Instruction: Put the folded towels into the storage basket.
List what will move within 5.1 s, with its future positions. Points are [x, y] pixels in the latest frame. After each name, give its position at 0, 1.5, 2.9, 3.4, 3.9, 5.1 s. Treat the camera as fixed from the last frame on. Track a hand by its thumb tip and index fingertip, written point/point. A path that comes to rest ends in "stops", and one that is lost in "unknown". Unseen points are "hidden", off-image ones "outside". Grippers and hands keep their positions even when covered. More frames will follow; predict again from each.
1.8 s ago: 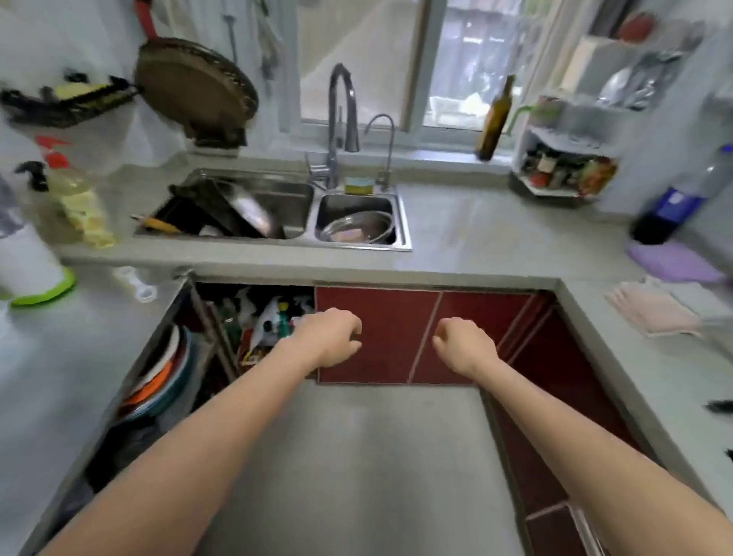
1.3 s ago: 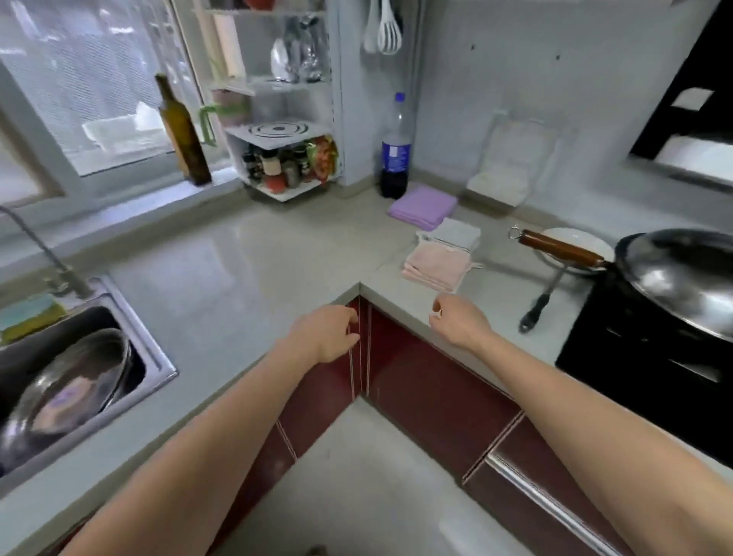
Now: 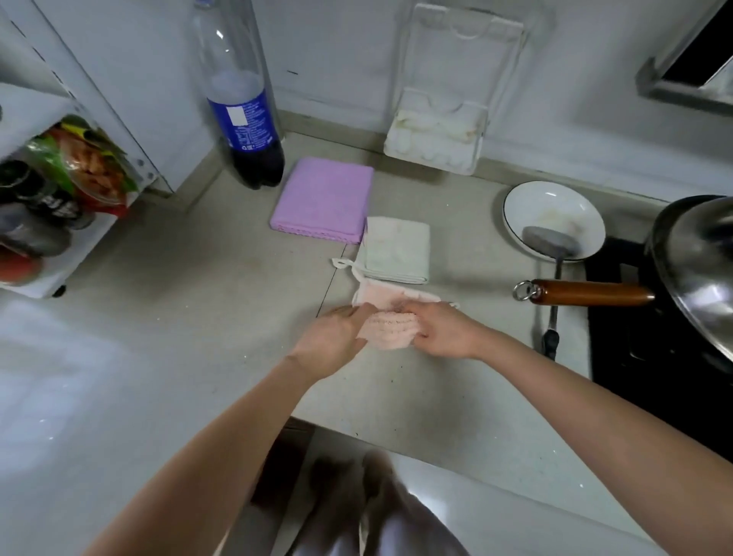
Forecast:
pale mint folded towel: [396, 249] [328, 222] hidden hidden hidden hidden
left hand: [364, 338]/[373, 306] [322, 206]/[316, 211] unknown
right hand: [410, 339]/[394, 315] [377, 296]/[382, 290] unknown

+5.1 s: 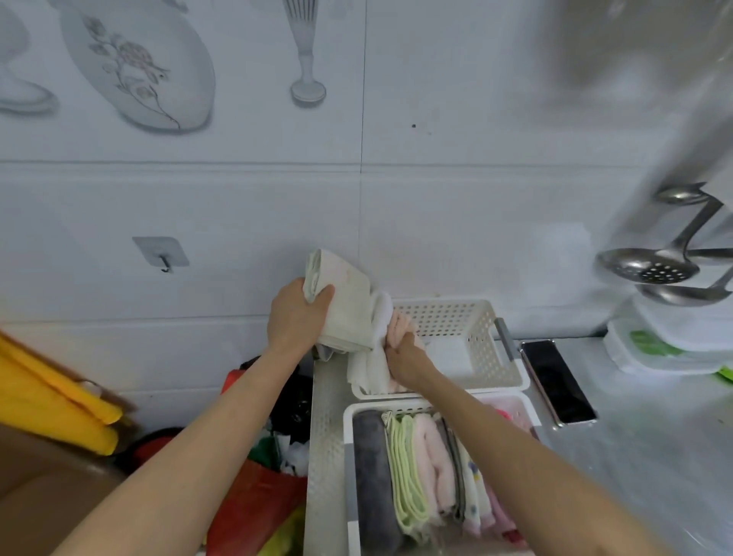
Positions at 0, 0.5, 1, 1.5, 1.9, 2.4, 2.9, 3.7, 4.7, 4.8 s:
peach fluffy towel: [400, 335] [416, 366] [416, 366] [416, 366] [414, 364] [403, 363] [404, 359] [404, 365] hidden hidden
pale mint folded towel: [342, 303] [417, 278] [468, 293] [480, 309] [452, 321] [428, 352] [425, 354] [426, 358] hidden hidden
left hand: [328, 283]/[322, 294] [397, 260]/[397, 269] [474, 278]/[472, 292] [410, 347]/[452, 349] [397, 341]/[414, 340] [412, 336]/[412, 334] [411, 355]/[414, 325] [411, 324]/[413, 316] unknown
right hand: [388, 343]/[406, 333] [466, 261]/[451, 262] [470, 331]/[479, 294] [493, 318]/[497, 314] [459, 340]/[460, 324] [442, 359]/[425, 365] [434, 309]/[403, 333] [422, 340]/[421, 345] unknown

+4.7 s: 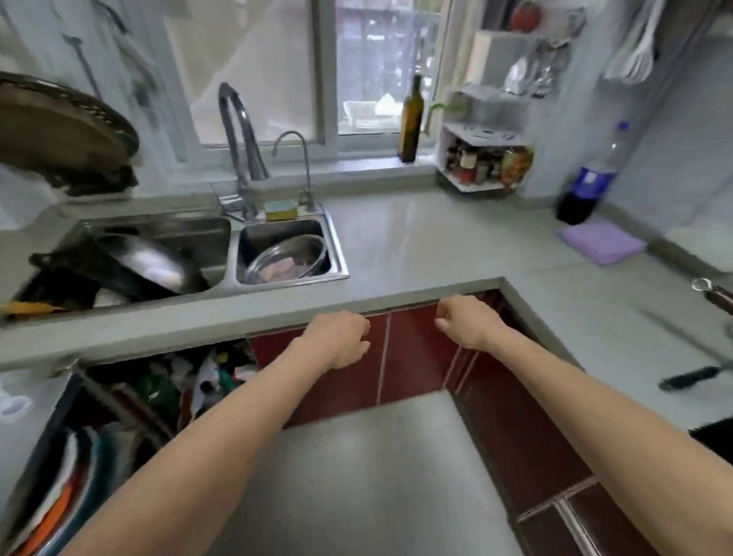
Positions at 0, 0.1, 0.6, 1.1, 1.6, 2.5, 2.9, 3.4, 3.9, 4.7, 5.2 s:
purple folded towel: [602, 241] [602, 241] [602, 241] [602, 241] [585, 234] [279, 331] outside hidden hidden hidden hidden
left hand: [371, 338]/[365, 332] [417, 317]/[413, 312] [508, 236]/[512, 234] [558, 234]/[573, 220] [571, 238]/[582, 217] [267, 322]/[251, 336] outside unknown
right hand: [436, 317]/[438, 318] [481, 307]/[482, 309] [581, 268]/[583, 269] [591, 256]/[600, 238] [588, 233]/[580, 235] [285, 320]/[279, 312] outside unknown

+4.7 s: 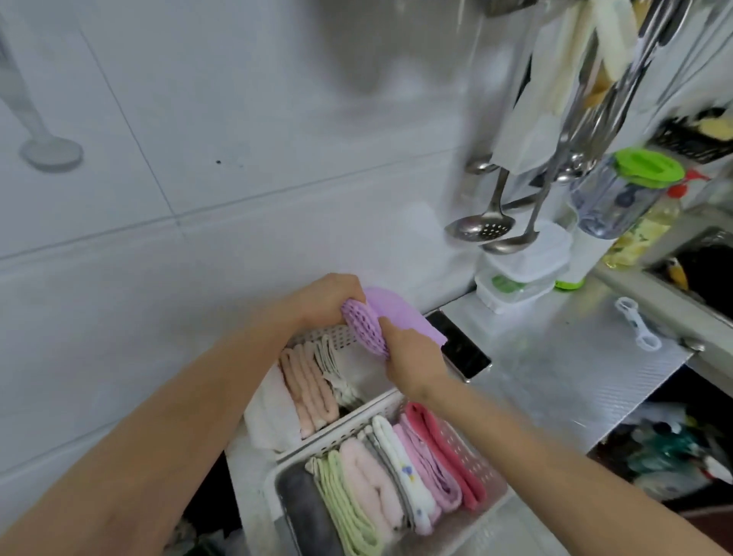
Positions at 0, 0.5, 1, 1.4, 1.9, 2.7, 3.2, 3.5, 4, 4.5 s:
purple folded towel: [386, 319] [373, 344] [337, 365] [339, 368] [336, 370] [344, 379] stops
left hand: [350, 318]/[356, 317] [328, 331]/[344, 325] [316, 348]/[332, 335] [323, 354]/[326, 347] [320, 356]/[324, 348] [221, 407]/[219, 395] unknown
right hand: [393, 352]/[381, 318] [345, 382]/[351, 338] [318, 352]/[317, 351] [341, 329]/[340, 347] [338, 334]/[324, 363] [289, 359]/[300, 368] unknown

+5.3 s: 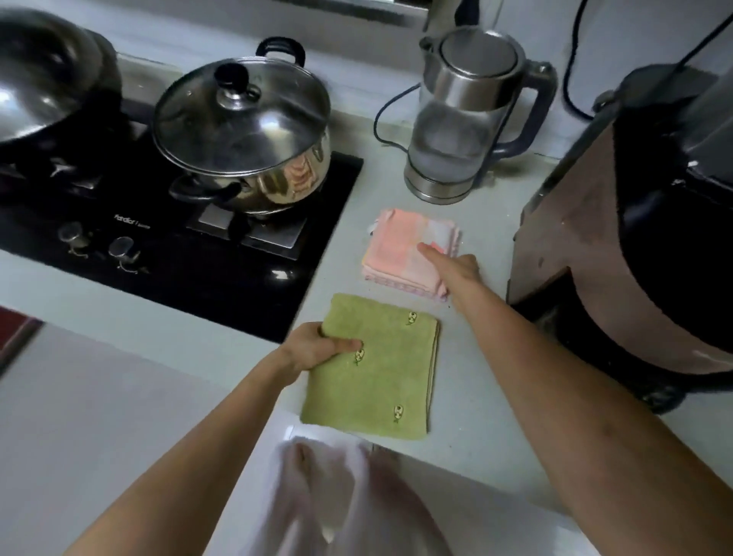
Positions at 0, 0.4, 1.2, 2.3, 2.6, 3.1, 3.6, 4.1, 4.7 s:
olive green embroidered towel: [372, 366] [357, 362] outside hidden hidden hidden hidden hidden hidden
pink and white patterned towel: [410, 251] [394, 246] outside hidden hidden hidden hidden hidden hidden
left hand: [364, 345]/[350, 340] [350, 336]/[338, 322] outside unknown
right hand: [414, 243]/[449, 265] [393, 252]/[401, 241] outside unknown

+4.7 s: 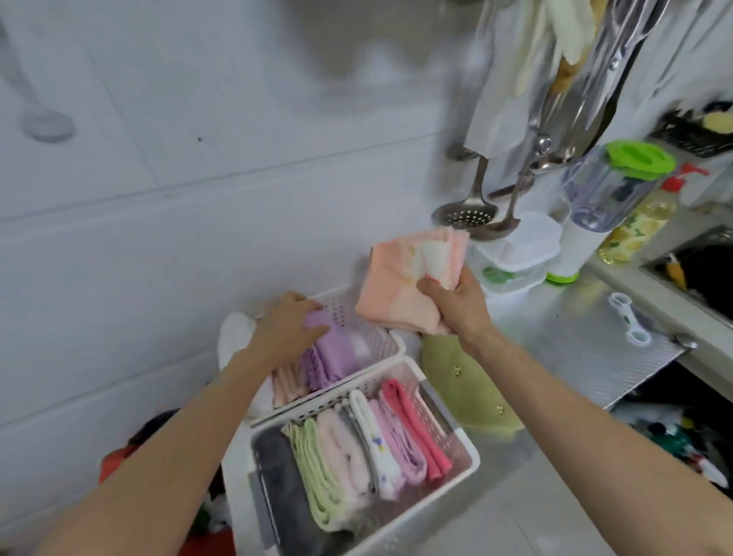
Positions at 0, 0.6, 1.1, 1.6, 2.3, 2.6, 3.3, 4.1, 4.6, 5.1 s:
purple folded towel: [325, 351] [321, 346] [314, 347] [308, 351] [306, 346] [306, 346] [289, 354] [292, 358] [291, 346] [291, 346]
pink and white patterned towel: [410, 280] [353, 297] [355, 317] [329, 312] [337, 334] [338, 340] [318, 347] [321, 359] [319, 343] [343, 327]
left hand: [325, 329]/[318, 309] [326, 341]/[322, 324] [312, 364]/[294, 322] [319, 366]/[305, 336] [277, 314]/[272, 297] [258, 328]/[211, 331] [262, 318]/[211, 327] [265, 323]/[208, 326] [256, 315]/[217, 315] [428, 335]/[424, 321]
right hand: [421, 284]/[432, 262] [362, 297]/[378, 278] [354, 303]/[366, 283] [329, 336]/[332, 305] [334, 301]/[325, 331] [320, 306]/[337, 318] [303, 324]/[303, 343] [307, 321]/[308, 337] [323, 319]/[323, 342] [489, 339]/[488, 347]

